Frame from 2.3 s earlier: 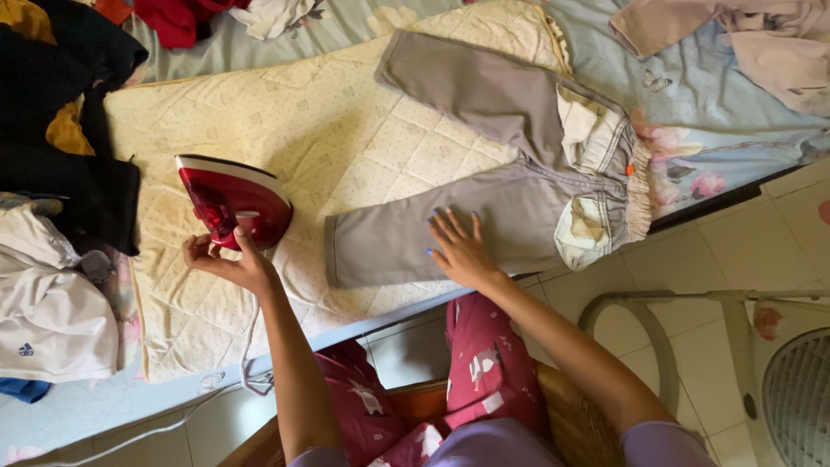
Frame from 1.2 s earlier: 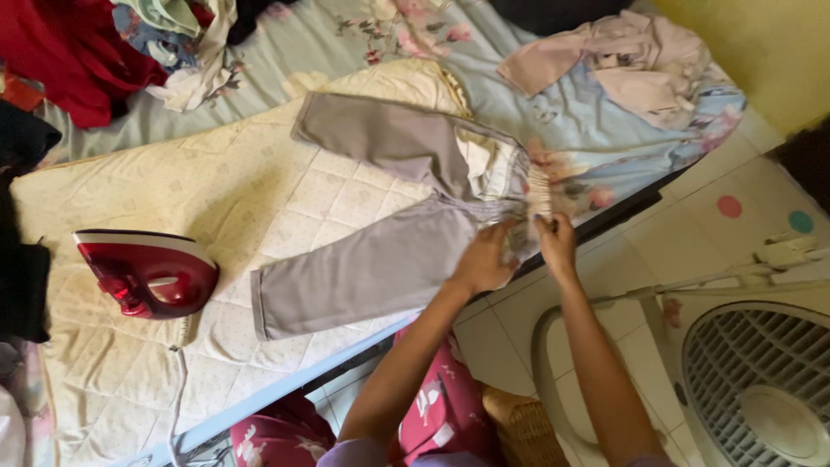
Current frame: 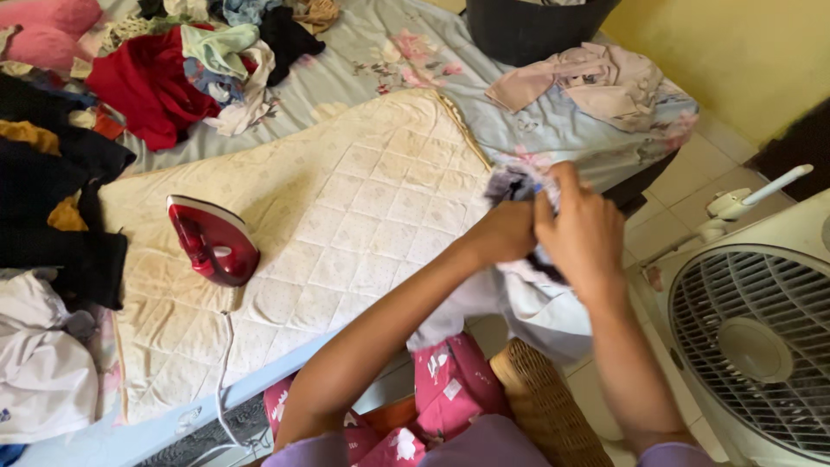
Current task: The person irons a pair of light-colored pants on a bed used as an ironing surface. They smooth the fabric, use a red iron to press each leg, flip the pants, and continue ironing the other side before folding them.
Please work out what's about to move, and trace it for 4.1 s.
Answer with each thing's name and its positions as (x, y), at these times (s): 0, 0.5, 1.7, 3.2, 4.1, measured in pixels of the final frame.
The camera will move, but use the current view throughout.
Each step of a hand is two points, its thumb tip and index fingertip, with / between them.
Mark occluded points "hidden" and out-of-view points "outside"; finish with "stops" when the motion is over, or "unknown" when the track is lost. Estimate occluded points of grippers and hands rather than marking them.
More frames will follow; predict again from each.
light grey pants: (525, 285) (467, 281) (428, 297) (469, 205) (431, 259)
left hand: (533, 228)/(542, 217) (475, 225)/(488, 230) (425, 248)/(437, 243) (485, 179)/(486, 162) (450, 249)/(461, 247)
right hand: (537, 196)/(549, 179) (478, 239)/(487, 227) (396, 418)/(414, 413) (485, 108)/(492, 114) (415, 226)/(418, 230)

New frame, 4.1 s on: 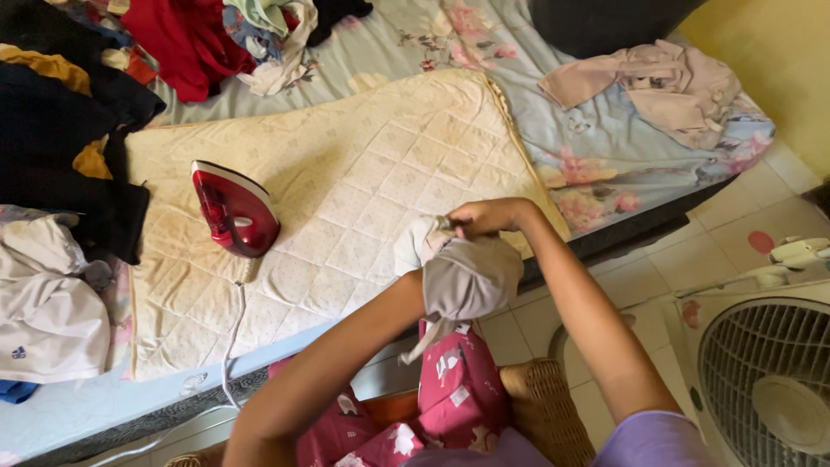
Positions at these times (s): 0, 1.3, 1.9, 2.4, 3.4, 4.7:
light grey pants: (460, 272) (507, 262) (487, 269) (479, 249) (492, 256) (488, 272)
left hand: (489, 275)/(501, 273) (355, 259)/(352, 264) (304, 223)/(313, 235) (321, 213)/(329, 216) (424, 241)/(443, 217) (496, 246)/(505, 230)
right hand: (451, 241)/(453, 243) (561, 267)/(569, 254) (578, 260)/(585, 259) (564, 219)/(565, 223) (546, 189)/(555, 179) (522, 199)/(530, 198)

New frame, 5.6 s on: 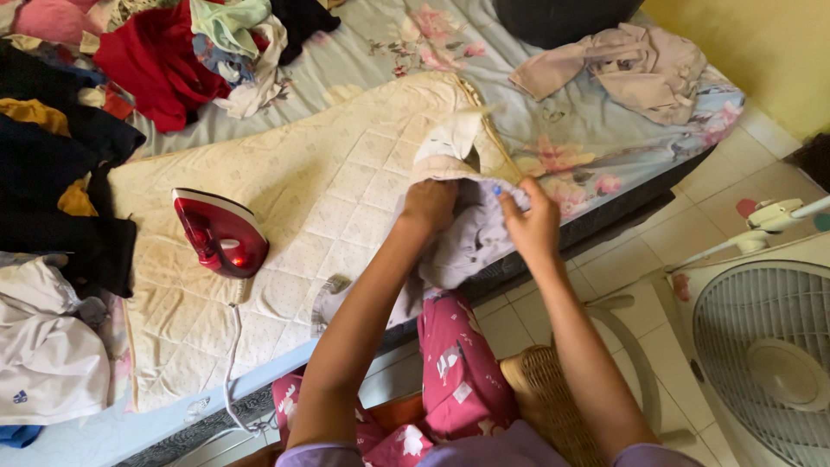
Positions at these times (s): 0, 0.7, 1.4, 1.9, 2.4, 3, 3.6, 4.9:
light grey pants: (460, 233) (445, 219) (412, 241) (399, 231) (388, 232) (390, 232) (473, 256) (533, 196)
left hand: (450, 206)/(450, 189) (467, 218)/(469, 194) (437, 187)/(440, 171) (427, 183)/(430, 171) (408, 190)/(413, 184) (404, 183)/(412, 180) (498, 232)/(497, 233) (496, 122)/(493, 133)
right hand: (501, 195)/(514, 195) (426, 235)/(432, 210) (404, 195)/(417, 197) (415, 191)/(428, 195) (402, 308)/(416, 308) (413, 310)/(420, 297) (470, 165)/(487, 171) (580, 118)/(602, 101)

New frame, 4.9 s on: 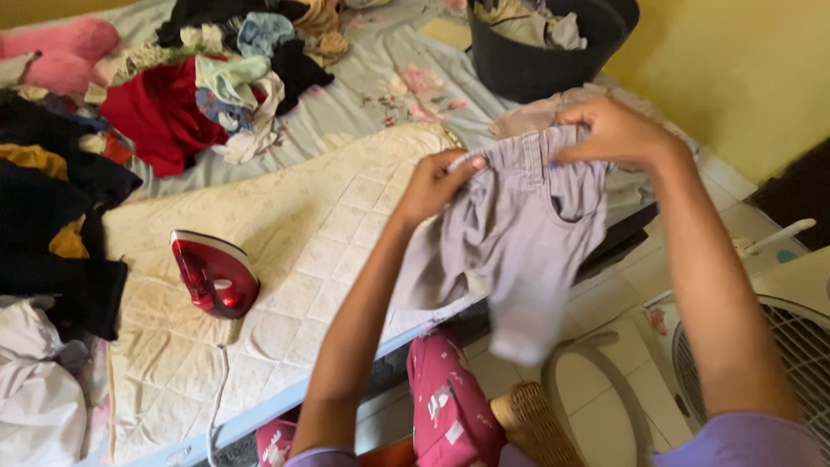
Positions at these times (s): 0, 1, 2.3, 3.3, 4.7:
light grey pants: (519, 227) (466, 273) (448, 211) (464, 242) (453, 228)
left hand: (482, 162)/(480, 172) (513, 167)/(504, 161) (412, 283)/(380, 200) (346, 274)/(327, 274) (336, 287)/(329, 294)
right hand: (557, 159)/(574, 144) (537, 193)/(532, 181) (493, 50)/(475, 48) (474, 221)/(480, 212) (435, 257)/(434, 261)

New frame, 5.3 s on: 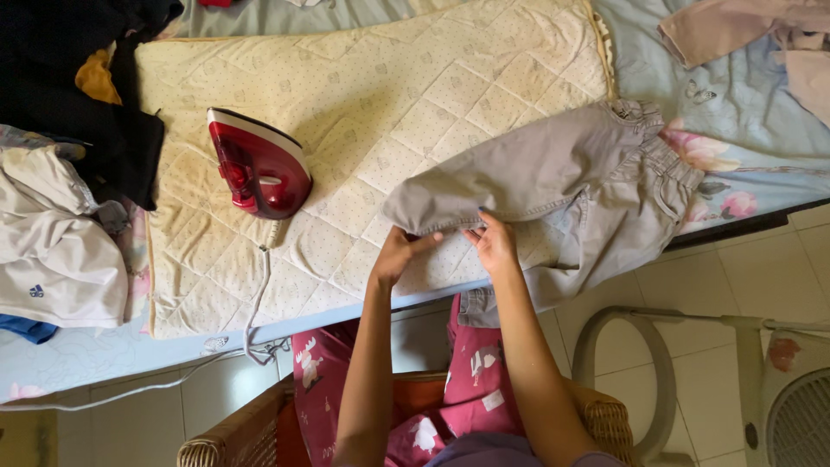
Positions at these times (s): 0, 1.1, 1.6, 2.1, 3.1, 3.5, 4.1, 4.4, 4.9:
light grey pants: (571, 188) (560, 192) (552, 192) (554, 194) outside outside (599, 252) (528, 254) (539, 203)
left hand: (443, 236)/(424, 207) (364, 234)/(380, 251) (351, 199)/(359, 210) (494, 140)/(495, 129) unknown
right hand: (482, 213)/(480, 210) (499, 236)/(502, 232) (528, 153)/(522, 123) (659, 186)/(671, 178) outside unknown

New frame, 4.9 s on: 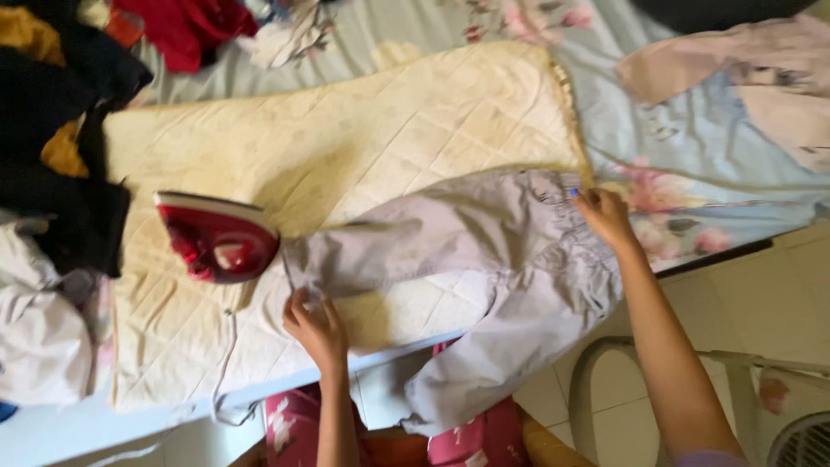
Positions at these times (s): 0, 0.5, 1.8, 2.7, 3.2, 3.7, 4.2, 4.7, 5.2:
left hand: (330, 298)/(311, 289) (318, 280)/(306, 296) (314, 254)/(314, 262) (317, 246)/(313, 252) (322, 254)/(310, 257) (317, 248)/(312, 255) (368, 253)/(361, 242) (349, 300)/(360, 288) (445, 280)/(444, 252)
right hand: (581, 198)/(596, 198) (625, 183)/(631, 190) (604, 208)/(612, 193) (604, 210)/(609, 198) (563, 222)/(572, 213) (531, 238)/(541, 206) (503, 267)/(513, 219) (524, 313)/(515, 299) (470, 281)/(460, 262)

